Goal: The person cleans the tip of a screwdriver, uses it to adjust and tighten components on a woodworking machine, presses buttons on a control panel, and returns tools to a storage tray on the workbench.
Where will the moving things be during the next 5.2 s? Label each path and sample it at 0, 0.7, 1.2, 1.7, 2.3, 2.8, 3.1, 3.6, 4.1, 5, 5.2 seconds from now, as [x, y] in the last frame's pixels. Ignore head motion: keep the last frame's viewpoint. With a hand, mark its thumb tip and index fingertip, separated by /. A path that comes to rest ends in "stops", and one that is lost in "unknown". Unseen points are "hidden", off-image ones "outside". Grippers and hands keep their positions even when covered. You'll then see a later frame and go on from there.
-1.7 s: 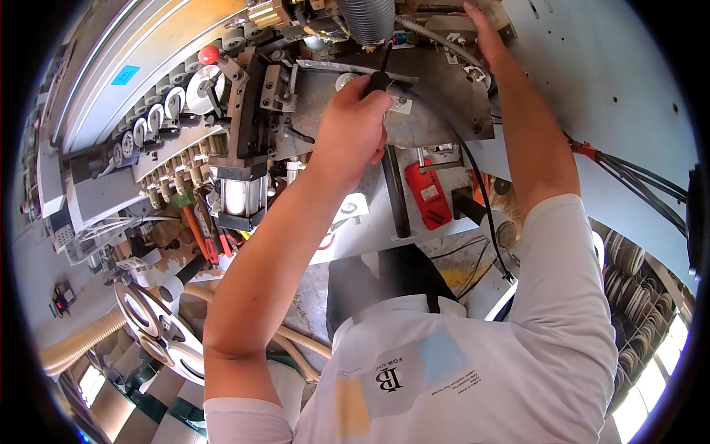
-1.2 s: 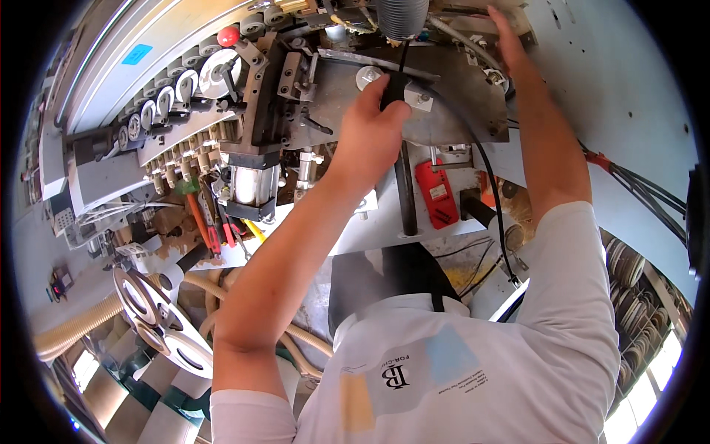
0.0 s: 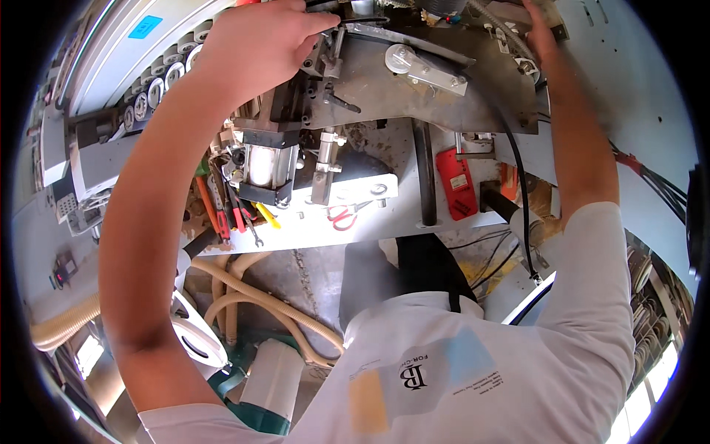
red and black screwdriver: [348, 20] [339, 22] [327, 24] [369, 21] [359, 33] [288, 96] [205, 181] [232, 148] [239, 142] [353, 279] [376, 294]
left hand: [307, 33]/[335, 16] [301, 34]/[324, 18] [319, 27]/[320, 16] [343, 38]/[345, 41] [353, 39]/[353, 27] [276, 140]/[270, 113] [239, 177]/[237, 176] [261, 152]/[259, 153] [267, 149]/[261, 148] [348, 302]/[351, 295] [353, 321]/[361, 307]

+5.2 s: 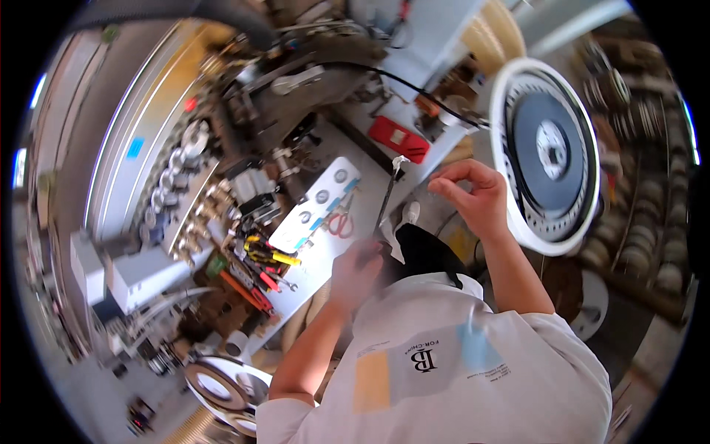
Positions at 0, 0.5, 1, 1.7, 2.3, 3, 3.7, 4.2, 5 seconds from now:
red and black screwdriver: [378, 225] [478, 261] [537, 294] [597, 299] [611, 304] [612, 321] [614, 322] [615, 320] [614, 313]
left hand: [378, 259]/[378, 247] [450, 284]/[452, 268] [527, 303]/[536, 289] [593, 292]/[599, 286] [614, 292]/[617, 291] [615, 314]/[613, 319] [616, 316]/[615, 322] [616, 314]/[617, 320] [615, 307]/[615, 314]
right hand: [436, 183]/[438, 176] [529, 268]/[554, 252] [585, 311]/[591, 307] [609, 317]/[610, 321] [615, 321]/[615, 325] [604, 349]/[602, 349] [608, 341]/[604, 340] [611, 338]/[607, 338] [611, 335]/[610, 335]

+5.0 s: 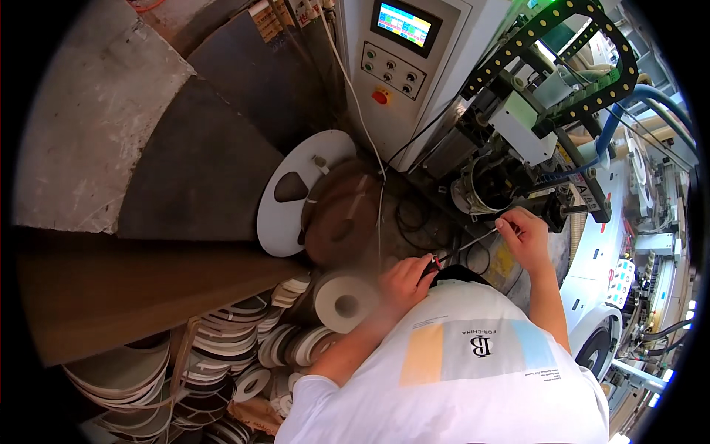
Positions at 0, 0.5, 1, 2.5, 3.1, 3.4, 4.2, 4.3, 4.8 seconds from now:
red and black screwdriver: [444, 259] [466, 267] [505, 277] [520, 278] [540, 284] [549, 289] [622, 277] [624, 274] [642, 254]
left hand: [433, 273]/[430, 256] [455, 280]/[456, 261] [493, 289]/[499, 271] [403, 99]/[401, 101] [528, 290]/[525, 286] [546, 290]/[540, 283] [623, 278]/[618, 274] [625, 275]/[620, 271] [639, 257]/[639, 256]
right hand: [501, 221]/[505, 222] [540, 245]/[531, 231] [547, 268]/[542, 262] [533, 277]/[525, 282] [555, 282]/[547, 282] [586, 305]/[582, 304] [639, 302]/[636, 302] [642, 298]/[640, 298] [637, 297]/[633, 297]

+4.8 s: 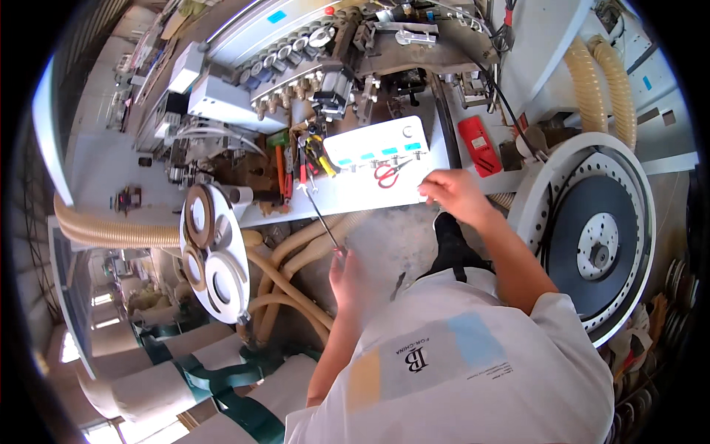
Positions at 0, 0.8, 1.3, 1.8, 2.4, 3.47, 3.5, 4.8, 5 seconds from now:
red and black screwdriver: [337, 246] [323, 68] [334, 68] [334, 67] stops
left hand: [350, 251]/[352, 256] [335, 70]/[336, 78] [342, 70]/[338, 82] [344, 69]/[339, 75] stops
right hand: [423, 188]/[428, 193] outside/[489, 4] outside/[499, 6] outside/[487, 6] outside/[495, 5] outside stops

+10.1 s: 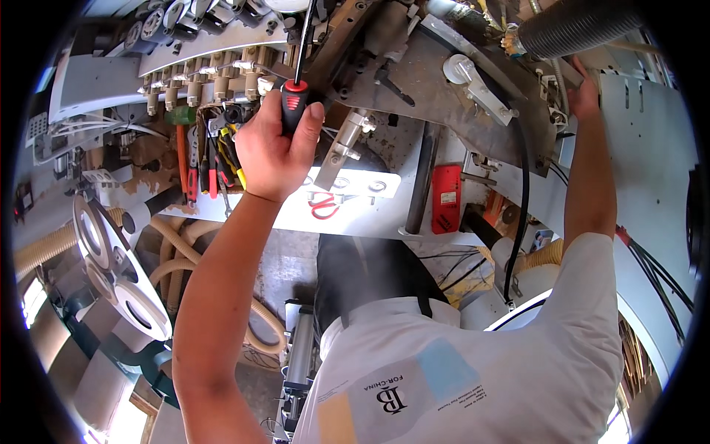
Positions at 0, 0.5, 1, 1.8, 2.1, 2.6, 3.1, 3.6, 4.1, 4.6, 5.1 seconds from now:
right hand: [575, 57]/[567, 56] [576, 57]/[568, 57] [575, 57]/[568, 58] [575, 60]/[568, 56] [566, 71]/[567, 56] [575, 60]/[568, 56] [575, 57]/[568, 58] [575, 57]/[569, 58] [574, 59]/[567, 56] [564, 69]/[566, 54] [575, 58]/[569, 58]

